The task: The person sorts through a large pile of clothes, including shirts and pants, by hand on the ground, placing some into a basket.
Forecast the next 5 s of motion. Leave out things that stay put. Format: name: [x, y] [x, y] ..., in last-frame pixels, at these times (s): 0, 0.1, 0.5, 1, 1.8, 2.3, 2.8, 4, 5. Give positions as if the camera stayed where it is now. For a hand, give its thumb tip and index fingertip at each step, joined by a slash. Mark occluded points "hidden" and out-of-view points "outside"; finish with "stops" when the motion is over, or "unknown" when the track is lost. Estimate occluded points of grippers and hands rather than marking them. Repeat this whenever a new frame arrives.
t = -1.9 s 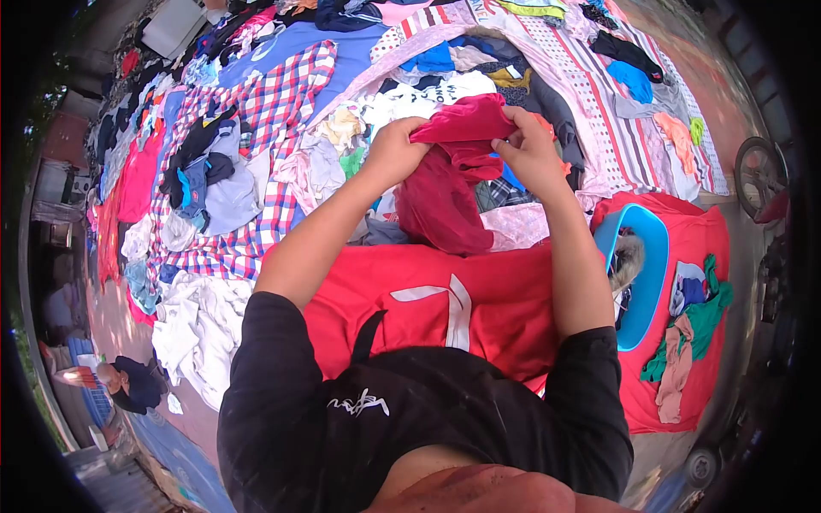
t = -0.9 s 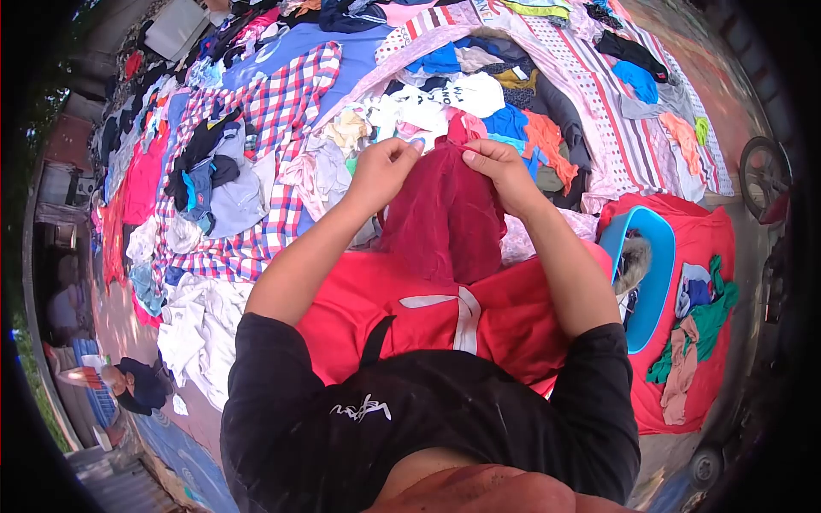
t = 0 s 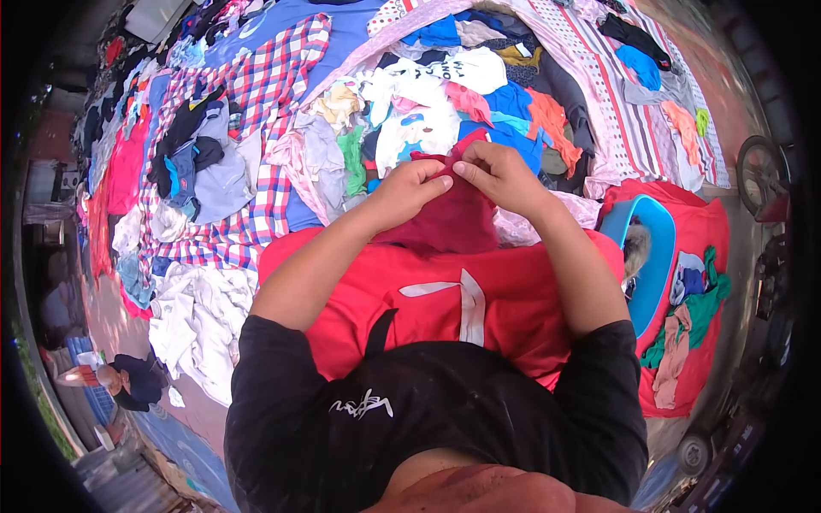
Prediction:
dark red velvet dress: [446, 212] [446, 214] [447, 219] [423, 182] [369, 169] [153, 117] [176, 140] stops
white shirt with black lettering: [449, 71] [449, 71] [449, 71] [449, 71] [449, 71] [449, 71] [448, 71] [469, 191] hidden
left hand: [446, 183]/[449, 186] [450, 189]/[444, 196] [451, 187]/[438, 195] [373, 147]/[370, 151] [310, 106]/[308, 122] [246, 114]/[247, 114] [429, 121]/[428, 114] [443, 230]/[438, 189] [352, 145]/[348, 138]
right hand: [459, 171]/[471, 173] [459, 178]/[467, 176] [474, 168]/[479, 173] [542, 123]/[546, 129] [500, 135]/[503, 138] [507, 139]/[511, 139] [490, 178]/[493, 168] [460, 187]/[450, 176] [475, 210]/[472, 192]

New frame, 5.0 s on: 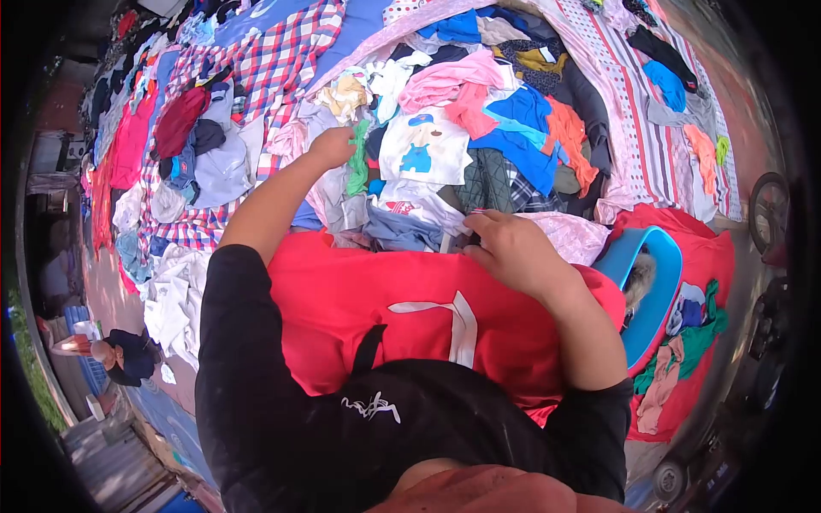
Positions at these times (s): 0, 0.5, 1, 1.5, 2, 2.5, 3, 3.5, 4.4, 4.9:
light pink pants: [446, 80] [451, 77] [445, 80] [448, 81] [460, 154] [486, 209] [482, 143] [457, 124] [448, 236] [486, 214]
left hand: [353, 147]/[350, 138] [421, 113]/[422, 104] [409, 134]/[412, 126] [425, 121]/[418, 114] [434, 147]/[442, 132] [448, 161]/[471, 158] [374, 102]/[386, 88] [390, 107]/[418, 97] [444, 271]/[451, 249] [447, 219]/[454, 182]
right hand: [475, 248]/[474, 227] [493, 244]/[494, 220] [473, 261]/[474, 231] [489, 247]/[491, 225] [502, 179]/[529, 133] [551, 156]/[536, 141] [594, 127]/[580, 115] [536, 140]/[517, 128] [443, 216]/[433, 217] [506, 160]/[501, 152]

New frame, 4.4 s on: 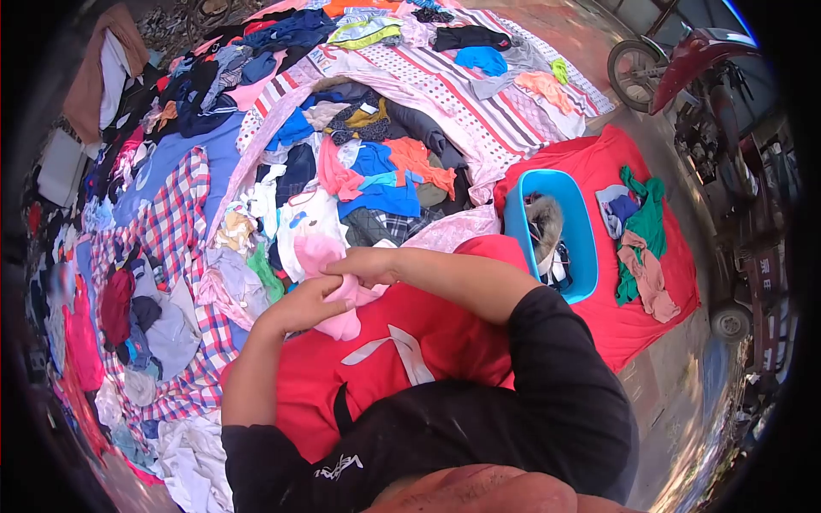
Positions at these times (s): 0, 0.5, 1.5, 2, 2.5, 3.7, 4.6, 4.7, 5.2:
light pink pants: [333, 282] [365, 255] hidden hidden hidden hidden hidden hidden hidden
coral pink leggings: [336, 171] [336, 171] [336, 171] [309, 169] [283, 205] [369, 227] [307, 263] [317, 252] [297, 295]
left hand: [346, 309]/[346, 292] [324, 270]/[317, 244] [300, 262]/[298, 247] [337, 322]/[335, 292] [324, 302]/[315, 275] [325, 286]/[326, 288] [356, 282]/[349, 251] [356, 284]/[358, 270] [285, 242]/[320, 237]
right hand: [324, 271]/[325, 279] [353, 208]/[349, 205] [358, 249]/[359, 242] [341, 189]/[348, 182] [336, 242]/[338, 236] [456, 116]/[452, 116] [339, 218]/[325, 220] [352, 188]/[337, 190] [336, 244]/[327, 245]

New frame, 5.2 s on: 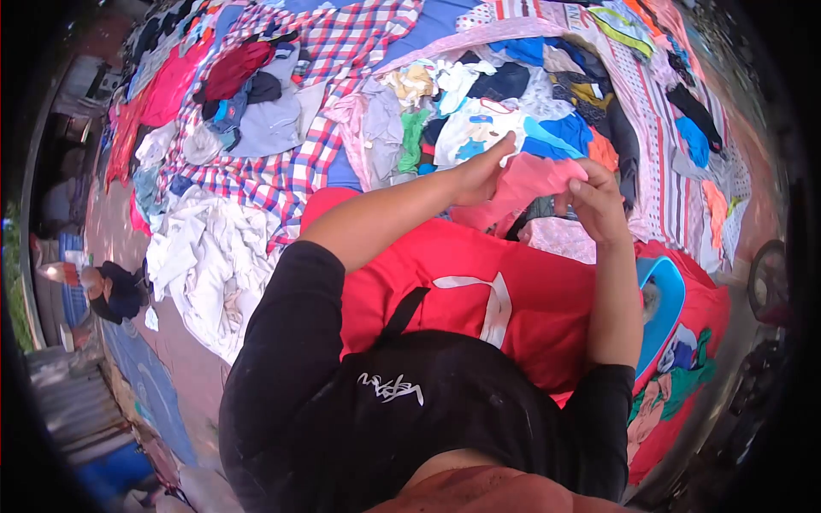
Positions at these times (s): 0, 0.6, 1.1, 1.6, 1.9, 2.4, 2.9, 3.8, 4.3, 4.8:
coral pink leggings: [526, 190] [250, 159] [304, 308] hidden hidden hidden hidden hidden hidden hidden
white cartoon shirt with turquoise sleeves: [481, 133] [481, 133] [481, 133] [481, 133] [481, 138] [472, 110] [379, 121] [179, 229] stops
white garment with small print: [539, 96] [539, 96] [539, 96] [539, 96] [539, 96] [539, 96] [539, 96] [518, 105] [516, 102] [519, 157]
dark denim garment: [502, 81] [502, 81] [502, 81] [502, 81] [502, 81] [502, 81] [502, 81] [502, 81] [502, 81] [464, 115]
left hand: [515, 134]/[528, 155] [262, 206]/[264, 193] [358, 316]/[359, 312] [417, 128]/[413, 127] [515, 175]/[500, 170] [433, 97]/[430, 99] [311, 109]/[309, 109] [485, 132]/[482, 124] [482, 134]/[478, 134] [521, 250]/[523, 245]
right hand: [574, 180]/[563, 173] [554, 179]/[551, 172] [548, 186]/[548, 177] [553, 205]/[555, 189] [551, 203]/[552, 186] [551, 209]/[551, 191] [533, 212]/[534, 191] [543, 213]/[547, 196] [549, 214]/[556, 199] [523, 220]/[516, 179]

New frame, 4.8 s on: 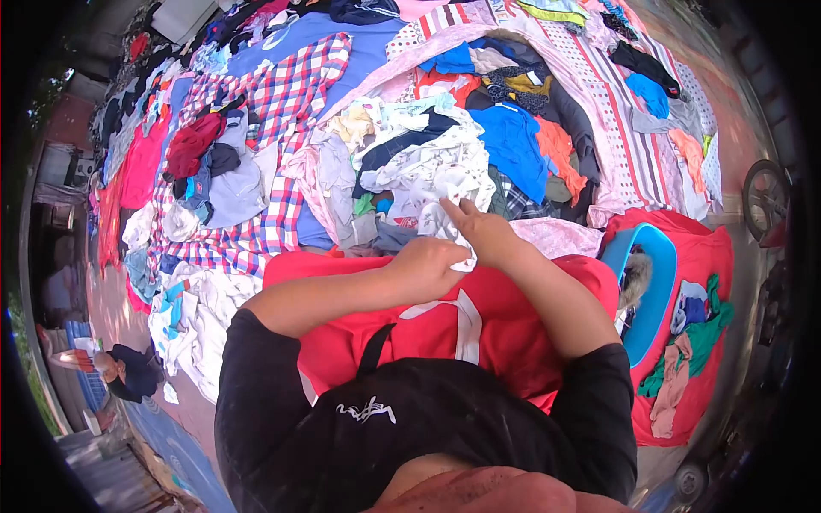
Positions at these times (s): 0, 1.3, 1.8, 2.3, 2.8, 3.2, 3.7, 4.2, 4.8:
white garment with small print: [443, 180] [514, 233] [513, 200] [637, 50] [626, 100] stops
small white garment: [400, 119] [400, 119] [400, 119] [400, 119] [400, 119] [410, 153] [359, 149] [150, 269] hidden
gray and white plaid shorts: [333, 167] [333, 167] [333, 167] [333, 167] [333, 167] [333, 167] [333, 167] [333, 167] [331, 149]
dark denim garment: [398, 147] [435, 182] stops
left hand: [459, 272]/[463, 266] [436, 164]/[437, 163] [432, 172]/[429, 161] [448, 181]/[451, 167] [415, 173]/[412, 167] [399, 172]/[391, 164] [328, 135]/[326, 133] [160, 291]/[159, 296] [357, 168]/[351, 170]
right hand: [467, 238]/[449, 200] [537, 234]/[531, 223] [558, 157]/[544, 160] [497, 184]/[498, 177] [459, 243]/[458, 217] [486, 211]/[491, 193] [474, 231]/[478, 215] [467, 242]/[468, 224] [468, 235]/[465, 208]

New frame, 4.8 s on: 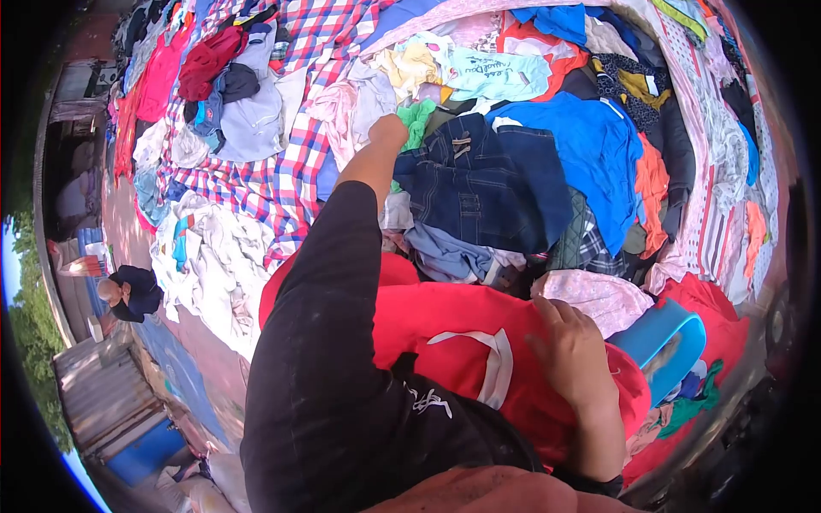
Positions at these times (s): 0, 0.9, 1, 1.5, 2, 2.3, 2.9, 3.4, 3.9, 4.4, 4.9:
gray and white plaid shorts: [372, 103] [550, 464] outside [576, 454] [620, 374] [541, 371] [558, 344] [565, 354] [485, 378] outside outside
pale yellow garment: [409, 69] [409, 69] [409, 69] [409, 69] [409, 69] [409, 69] [409, 69] [409, 69] [409, 69] [409, 69] [388, 83]
left hand: [403, 130]/[395, 129] [372, 191]/[449, 144] [430, 354]/[517, 281] [553, 302]/[585, 273] [577, 354]/[574, 312] [452, 164]/[468, 164] [345, 111]/[364, 96] [466, 171]/[461, 142] [470, 374]/[482, 354] [409, 1]/outside [418, 93]/[417, 84]
right hand: [533, 340]/[543, 301] [547, 331]/[585, 293] [549, 339]/[589, 301] [585, 343]/[577, 290] [538, 306]/[550, 271] [630, 311]/[620, 300] [727, 308]/[722, 288] [701, 303]/[696, 287] [562, 343]/[568, 318] [577, 332]/[593, 300] [554, 334]/[568, 295]

